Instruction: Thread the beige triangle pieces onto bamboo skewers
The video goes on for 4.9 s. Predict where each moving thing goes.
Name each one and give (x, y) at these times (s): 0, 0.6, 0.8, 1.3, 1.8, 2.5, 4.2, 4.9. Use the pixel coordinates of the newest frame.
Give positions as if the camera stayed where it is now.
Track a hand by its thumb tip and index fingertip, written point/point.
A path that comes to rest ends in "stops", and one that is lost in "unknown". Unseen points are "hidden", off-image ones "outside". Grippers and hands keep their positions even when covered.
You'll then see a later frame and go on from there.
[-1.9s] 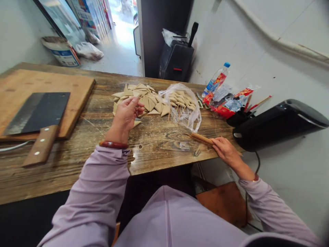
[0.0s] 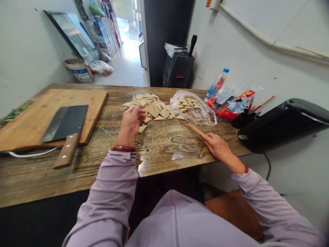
bundle of bamboo skewers: (203, 137) (200, 135) (201, 134) (207, 132) stops
single bamboo skewer: hidden hidden hidden hidden hidden (175, 132) (191, 115) (175, 123)
beige triangle piece: hidden hidden hidden hidden hidden hidden (180, 117) (168, 117)
left hand: (141, 104)/(141, 108) (165, 124)/(165, 122) (172, 131)/(173, 127) (175, 126)/(174, 122) (174, 132)/(173, 134) (167, 129)/(169, 130) (180, 119)/(179, 117) (167, 116)/(166, 119)
right hand: (205, 140)/(199, 132) (196, 136)/(197, 133) (197, 135)/(199, 134) (201, 131)/(201, 130) (204, 130)/(203, 126) (178, 133)/(178, 135) (192, 112)/(188, 113) (179, 128)/(173, 125)

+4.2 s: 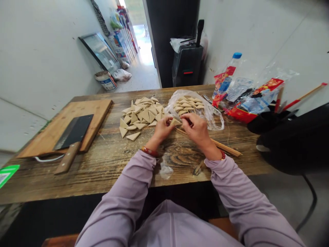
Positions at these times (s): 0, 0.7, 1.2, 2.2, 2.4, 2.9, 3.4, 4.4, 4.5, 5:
single bamboo skewer: (182, 122) (164, 132) (164, 132) (166, 134) stops
beige triangle piece: (175, 122) (156, 125) (156, 125) (157, 126) (157, 126) (157, 126) (157, 126) (160, 128) stops
left hand: (175, 125)/(175, 123) (155, 124)/(155, 128) (156, 125)/(157, 123) (156, 126)/(156, 123) (156, 126)/(156, 123) (156, 126)/(156, 123) (157, 126)/(156, 123) (158, 125)/(160, 123) (156, 124)/(159, 126) (158, 126)/(160, 130)
right hand: (183, 120)/(180, 120) (168, 138)/(163, 134) (169, 139)/(162, 133) (170, 139)/(162, 131) (169, 139)/(162, 131) (170, 139)/(161, 132) (170, 139)/(162, 132) (170, 137)/(164, 132) (170, 138)/(164, 133) (170, 138)/(165, 135)

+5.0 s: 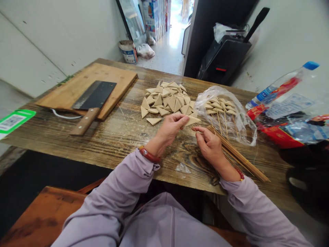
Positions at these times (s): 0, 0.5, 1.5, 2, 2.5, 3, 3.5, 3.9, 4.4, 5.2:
beige triangle piece: (192, 121) (195, 123) (192, 120) (196, 125) (195, 125) (194, 124) (193, 124) (193, 125) (194, 125) (192, 128)
beige triangle piece: hidden hidden hidden hidden hidden hidden hidden (177, 116) (177, 111) (181, 111)
left hand: (192, 118)/(190, 123) (195, 120)/(193, 125) (192, 119)/(190, 124) (196, 122)/(193, 128) (176, 108)/(177, 109) (178, 114)/(173, 115) (179, 115)/(174, 114) (178, 118)/(176, 116) (183, 111)/(179, 114) (183, 108)/(180, 109)
right hand: (198, 134)/(192, 130) (197, 133)/(193, 131) (195, 133)/(192, 135) (196, 132)/(193, 135) (197, 132)/(194, 133) (197, 131)/(193, 132) (196, 131)/(193, 132) (197, 131)/(193, 132) (197, 133)/(193, 134) (196, 136)/(191, 137)

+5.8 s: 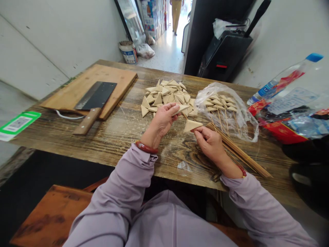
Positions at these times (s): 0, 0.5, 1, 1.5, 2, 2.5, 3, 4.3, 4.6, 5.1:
beige triangle piece: (181, 108) (184, 109) (186, 111) (185, 111) (188, 113) (189, 113) (189, 114) (191, 113) stops
left hand: (183, 106)/(180, 107) (185, 109)/(183, 107) (188, 111)/(186, 109) (184, 105)/(184, 112) (186, 107)/(185, 118) (191, 110)/(188, 119) (191, 111)/(187, 120) (192, 114)/(189, 118) (192, 115)/(187, 120) (191, 114)/(188, 116)
right hand: (196, 133)/(191, 135) (195, 133)/(191, 135) (195, 131)/(192, 133) (195, 130)/(192, 133) (195, 132)/(191, 134) (195, 131)/(193, 134) (195, 130)/(192, 133) (197, 130)/(189, 130) stops

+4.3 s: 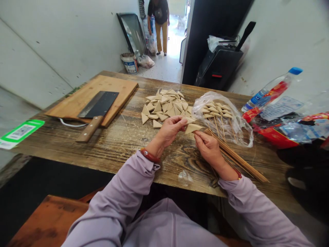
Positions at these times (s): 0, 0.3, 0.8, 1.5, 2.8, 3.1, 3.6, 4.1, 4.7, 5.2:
left hand: (190, 121)/(187, 125) (190, 122)/(185, 127) (189, 121)/(186, 123) (190, 121)/(186, 126) (187, 118)/(186, 124) (187, 119)/(186, 125) (189, 119)/(188, 126) (181, 112)/(182, 119) (189, 121)/(187, 122) (191, 123)/(187, 124)

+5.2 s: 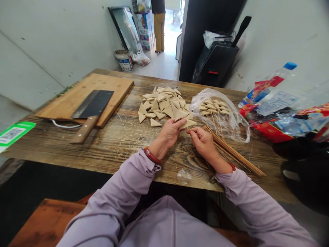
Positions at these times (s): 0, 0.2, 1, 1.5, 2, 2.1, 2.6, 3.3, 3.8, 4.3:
beige triangle piece: (181, 115) (182, 114) (185, 117) (187, 119) (187, 119) (187, 119) (187, 117) (187, 118) (186, 118) (184, 120)
beige triangle piece: (155, 123) (155, 123) (155, 123) (155, 123) (155, 123) (155, 123) hidden hidden hidden (163, 110)
left hand: (189, 120)/(184, 122) (192, 123)/(188, 123) (183, 114)/(181, 121) (188, 117)/(183, 126) (188, 117)/(184, 126) (188, 118)/(184, 126) (170, 110)/(170, 113) (160, 117)/(161, 115) (161, 119)/(160, 118) (170, 112)/(164, 109)

